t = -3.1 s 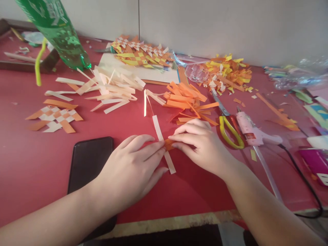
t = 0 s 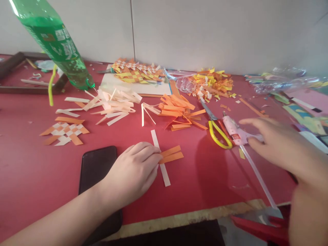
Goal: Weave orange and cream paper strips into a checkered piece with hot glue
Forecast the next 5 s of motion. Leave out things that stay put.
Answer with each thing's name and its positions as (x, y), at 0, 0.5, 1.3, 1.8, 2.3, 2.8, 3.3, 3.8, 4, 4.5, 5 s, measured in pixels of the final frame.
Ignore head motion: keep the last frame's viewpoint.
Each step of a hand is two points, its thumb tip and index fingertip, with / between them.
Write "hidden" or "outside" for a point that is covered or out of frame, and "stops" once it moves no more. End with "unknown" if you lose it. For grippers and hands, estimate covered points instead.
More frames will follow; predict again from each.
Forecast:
pink hot glue gun: (235, 132) (269, 141) (203, 157) (200, 155) (199, 155) (199, 153) (199, 153) (201, 154) (243, 133) (232, 126) (233, 127)
right hand: (247, 136)/(237, 124) (244, 144)/(231, 141) (210, 159)/(222, 162) (206, 159)/(219, 158) (208, 158)/(222, 159) (205, 154)/(220, 156) (206, 154)/(221, 158) (208, 154)/(226, 156) (236, 131)/(239, 136) (248, 128)/(237, 123) (194, 120)/(191, 117)

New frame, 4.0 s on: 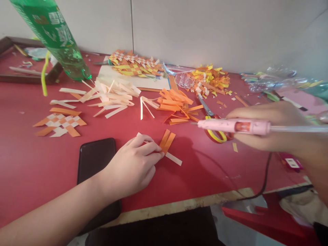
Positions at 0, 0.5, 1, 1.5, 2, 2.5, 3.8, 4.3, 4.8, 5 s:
pink hot glue gun: (238, 126) (228, 122) stops
orange paper strip: (194, 119) (194, 119) (194, 115) (200, 118) (170, 154) (178, 149) (180, 144) stops
left hand: (152, 160)/(163, 157) (154, 159)/(162, 156) (150, 159)/(161, 156) (154, 151)/(163, 148) (161, 154)/(158, 161) (161, 148)/(158, 156) (156, 163)/(162, 158) (158, 165)/(164, 160) (155, 162)/(164, 160) (155, 162)/(163, 162)
right hand: (232, 124)/(234, 129) (242, 123)/(232, 119) (192, 115)/(189, 112) (203, 119)/(202, 122) (173, 153)/(166, 152) (170, 156)/(171, 143) (172, 152)/(178, 147) stops

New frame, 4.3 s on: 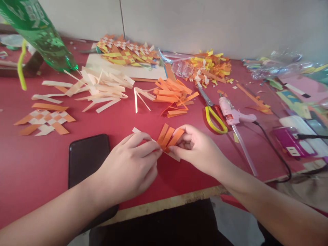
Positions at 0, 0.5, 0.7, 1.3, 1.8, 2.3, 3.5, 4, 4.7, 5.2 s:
left hand: (155, 160)/(162, 155) (152, 158)/(162, 154) (152, 157)/(160, 157) (152, 157)/(162, 156) (152, 157)/(162, 155) (153, 155)/(160, 157) (153, 162)/(165, 153) (154, 165)/(166, 151) (156, 166)/(165, 152) (157, 167)/(166, 151)
right hand: (169, 148)/(174, 140) (169, 148)/(173, 141) (169, 147)/(175, 140) (170, 147)/(174, 138) (170, 147)/(172, 138) (169, 147)/(172, 135) (171, 142)/(173, 128) (171, 142)/(173, 128) (171, 142)/(173, 128) (174, 140)/(170, 141)

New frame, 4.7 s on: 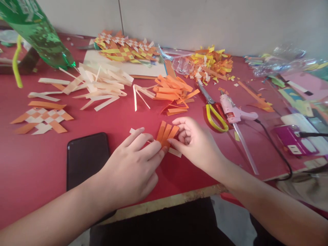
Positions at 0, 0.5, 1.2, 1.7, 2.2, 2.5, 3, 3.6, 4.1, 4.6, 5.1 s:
woven piece of cream and orange strips: (163, 139) (163, 139) (163, 138) (163, 138) (165, 137) (165, 140) (164, 141) (162, 141) (161, 139) (163, 134) (156, 134)
orange paper strip: (172, 135) (170, 138) (170, 137) (170, 138) (171, 135) (171, 137) (171, 139) (168, 142) (169, 145) (172, 140) (161, 144)
left hand: (155, 165)/(165, 150) (156, 165)/(166, 150) (156, 168)/(170, 148) (158, 167)/(167, 151) (157, 164)/(173, 144) (155, 151)/(162, 136) (159, 155)/(164, 146) (155, 139)/(150, 140) (155, 132)/(148, 126) (152, 130)/(139, 110) (153, 133)/(148, 119)
right hand: (171, 140)/(173, 126) (174, 139)/(170, 139) (175, 141)/(170, 140) (177, 139)/(171, 139) (178, 153)/(177, 147) (178, 149)/(174, 151) (173, 150)/(174, 151) (189, 116)/(185, 105) (163, 127)/(166, 127) (168, 120)/(172, 119) (162, 125)/(169, 124)

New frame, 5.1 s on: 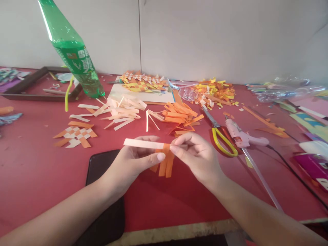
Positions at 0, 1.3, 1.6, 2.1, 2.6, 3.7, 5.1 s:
woven piece of cream and orange strips: (165, 154) (159, 145) (159, 149) (171, 157) (176, 173) (175, 172) (172, 173)
orange paper strip: (170, 165) (168, 150) (166, 157) (180, 164) (186, 180) (181, 185) (180, 166)
folded cream paper strip: (148, 121) (190, 116) (170, 149) stops
left hand: (163, 153)/(159, 140) (150, 138)/(149, 133) (152, 139)/(150, 136) (161, 148)/(165, 144) (175, 166)/(172, 166) (170, 168)/(174, 163) (173, 168)/(173, 169)
right hand: (171, 147)/(177, 146) (181, 107)/(186, 97) (187, 144)/(188, 145) (178, 151)/(181, 140) (176, 161)/(176, 140) (170, 170)/(171, 149) (178, 169)/(176, 167)

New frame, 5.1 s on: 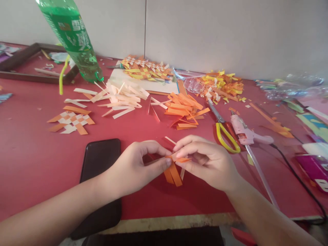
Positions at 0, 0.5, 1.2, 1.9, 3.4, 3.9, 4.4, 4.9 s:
woven piece of cream and orange strips: (173, 166) (175, 162) (176, 164) (177, 162) (178, 166) (172, 147) (174, 144) (171, 144)
orange paper strip: (181, 159) (181, 168) (178, 170) (165, 148) (165, 158) (182, 133) (172, 134) (169, 134)
left hand: (174, 160)/(173, 162) (170, 154)/(170, 160) (168, 163)/(174, 161) (175, 155)/(175, 162) (177, 163)/(176, 171) (169, 146)/(165, 143) (172, 151)/(168, 155) (171, 153)/(174, 156)
right hand: (179, 162)/(178, 160) (183, 159)/(180, 152) (178, 160)/(176, 145) (178, 158)/(178, 159) (179, 160)/(181, 167) (184, 150)/(189, 132) (185, 143)/(194, 138) (189, 147)/(187, 142)

